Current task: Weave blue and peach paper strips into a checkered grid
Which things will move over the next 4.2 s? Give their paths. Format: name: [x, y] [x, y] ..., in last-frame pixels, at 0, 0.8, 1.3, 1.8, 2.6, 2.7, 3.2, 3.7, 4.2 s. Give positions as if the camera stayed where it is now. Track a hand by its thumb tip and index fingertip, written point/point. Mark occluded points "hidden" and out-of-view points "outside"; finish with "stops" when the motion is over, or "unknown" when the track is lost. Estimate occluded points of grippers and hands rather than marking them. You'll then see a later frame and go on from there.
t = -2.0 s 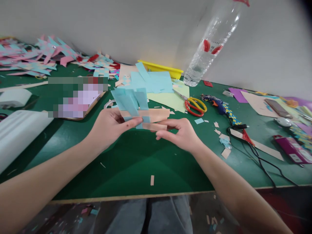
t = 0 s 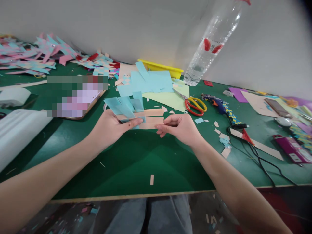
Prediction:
blue and peach woven paper strips: [137, 114] [137, 113] [137, 113] [137, 113] [148, 99] [148, 99] [149, 104] [147, 115] [149, 119]
left hand: [143, 121]/[138, 124] [142, 120]/[138, 120] [142, 120]/[140, 119] [142, 121]/[141, 119] [140, 114]/[140, 116] [141, 114]/[140, 116] [139, 114]/[138, 116] [140, 120]/[138, 122] [141, 123]/[142, 122]
right hand: [157, 129]/[159, 129] [158, 126]/[158, 127] [157, 128]/[156, 119] [156, 127]/[158, 127] [166, 113]/[165, 115] [167, 113]/[165, 115] [165, 116]/[166, 121] [160, 124]/[161, 109] [160, 124]/[158, 115]

